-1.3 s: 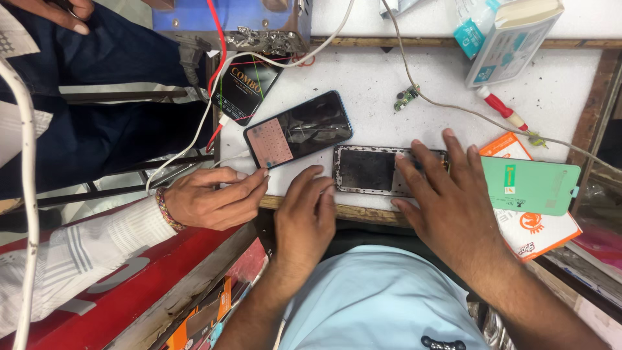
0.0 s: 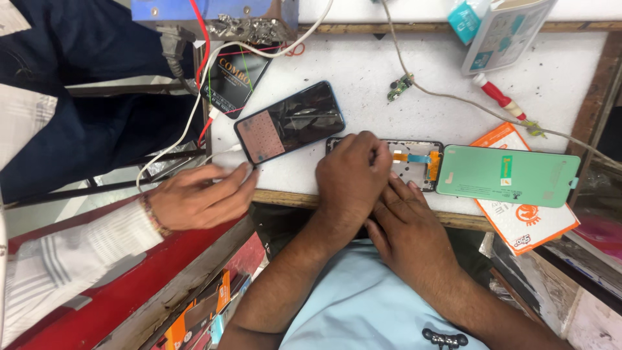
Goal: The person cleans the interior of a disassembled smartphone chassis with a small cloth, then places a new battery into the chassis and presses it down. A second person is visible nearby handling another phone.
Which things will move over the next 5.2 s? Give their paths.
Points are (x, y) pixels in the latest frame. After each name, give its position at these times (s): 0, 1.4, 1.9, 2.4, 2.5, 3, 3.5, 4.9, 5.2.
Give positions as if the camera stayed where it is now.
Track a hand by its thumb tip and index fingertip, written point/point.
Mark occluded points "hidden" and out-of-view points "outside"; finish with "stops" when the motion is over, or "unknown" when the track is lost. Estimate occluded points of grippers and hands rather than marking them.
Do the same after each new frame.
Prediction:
disassembled smartphone chassis: (394, 163) (390, 167) (390, 166) (381, 167) (381, 166) (369, 171) (379, 165) (371, 169) (374, 173)
left hand: (384, 146)/(377, 151) (381, 157)/(377, 151) (381, 151)/(373, 154) (353, 150)/(349, 149) (344, 165)/(339, 159) (323, 202)/(320, 194) (362, 162)/(357, 151) (318, 163)/(316, 154) (320, 160)/(315, 154)
right hand: (369, 225)/(369, 196) (366, 223)/(363, 195) (362, 222)/(362, 197) (362, 222)/(361, 198) (367, 218)/(362, 196) (372, 149)/(370, 144) (356, 227)/(356, 192) (377, 205)/(380, 160) (389, 208)/(400, 148)

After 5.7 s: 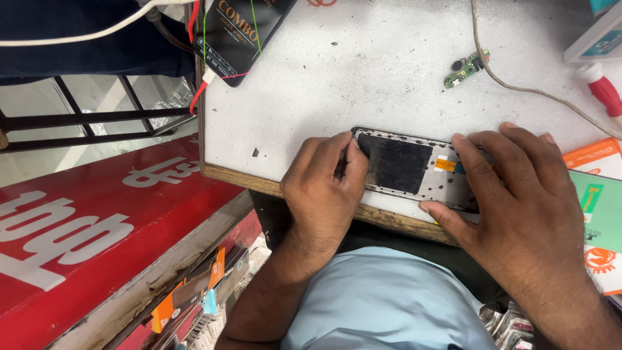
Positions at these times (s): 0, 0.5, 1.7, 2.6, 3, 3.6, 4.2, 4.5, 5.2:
disassembled smartphone chassis: (426, 168) (429, 168) (437, 170) stops
left hand: (354, 141)/(347, 134) (360, 137)/(354, 133) (427, 153)/(421, 148) (433, 152)/(424, 150) (432, 150)/(422, 149) (431, 153)/(424, 149) (429, 150)/(422, 149) (431, 155)/(426, 149) (433, 149)/(425, 146)

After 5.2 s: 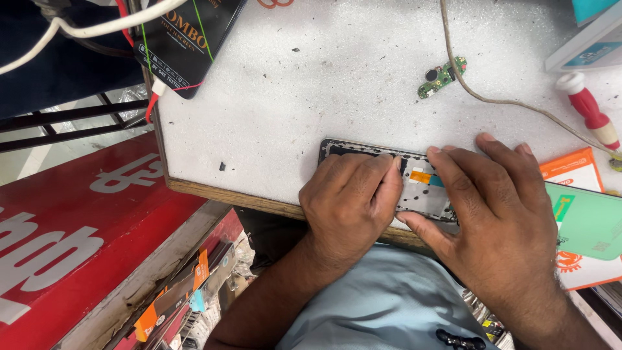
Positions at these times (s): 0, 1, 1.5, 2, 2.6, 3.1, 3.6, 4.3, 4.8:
disassembled smartphone chassis: (405, 181) (397, 183) (384, 180) (397, 172) (400, 173) (401, 170) (399, 171) (395, 179) (398, 175)
left hand: (399, 161)/(389, 160) (358, 154)/(353, 155) (321, 190)/(317, 180) (354, 176)/(350, 165) (367, 158)/(360, 147) (371, 152)/(364, 148) (360, 148)/(353, 146) (331, 246)/(337, 239) (317, 162)/(310, 152)
right hand: (406, 218)/(435, 153) (405, 221)/(435, 156) (397, 183)/(400, 146) (364, 228)/(368, 190) (350, 236)/(358, 199) (353, 236)/(361, 200) (356, 232)/(360, 200) (357, 249)/(363, 235) (341, 220)/(334, 193)

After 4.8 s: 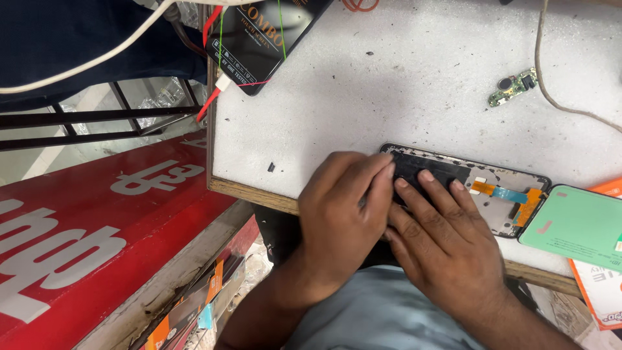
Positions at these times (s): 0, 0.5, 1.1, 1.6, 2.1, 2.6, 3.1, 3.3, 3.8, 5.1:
left hand: (385, 169)/(381, 158) (393, 154)/(388, 147) (398, 154)/(393, 143) (396, 158)/(397, 147) (395, 163)/(398, 151) (404, 168)/(413, 150) (398, 163)/(411, 147) (397, 165)/(412, 148) (400, 163)/(415, 145) (414, 170)/(433, 145)

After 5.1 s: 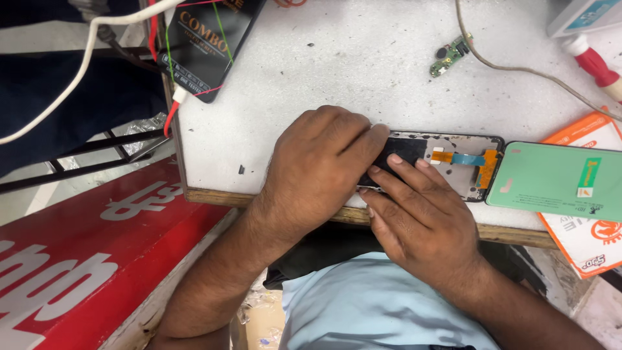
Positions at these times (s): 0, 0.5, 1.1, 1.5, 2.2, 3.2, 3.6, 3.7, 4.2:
left hand: (372, 150)/(384, 123) (371, 146)/(379, 126) (378, 144)/(383, 124) (384, 155)/(386, 138) (369, 160)/(371, 144) (390, 138)/(384, 139) stops
right hand: (373, 209)/(366, 192) (373, 207)/(368, 189) (373, 206)/(368, 189) (373, 208)/(368, 191) (378, 218)/(373, 203) (381, 225)/(379, 206) stops

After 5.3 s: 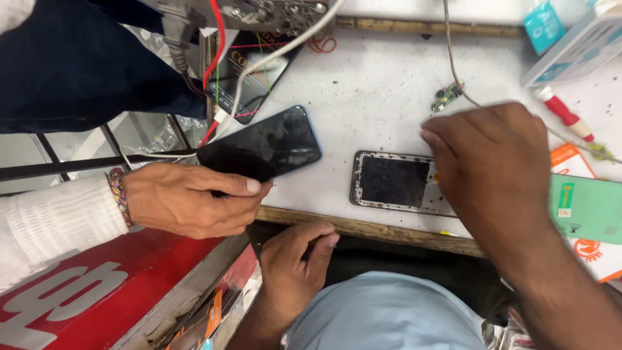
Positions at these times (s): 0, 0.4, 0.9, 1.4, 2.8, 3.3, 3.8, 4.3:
left hand: (336, 233)/(327, 226) (404, 270)/(399, 261) (365, 168)/(363, 153) (355, 172)/(352, 161) (360, 163)/(360, 165) (362, 159)/(360, 157) stops
right hand: (431, 143)/(432, 137) (423, 269)/(427, 259) (394, 242)/(388, 213) (383, 231)/(379, 202) stops

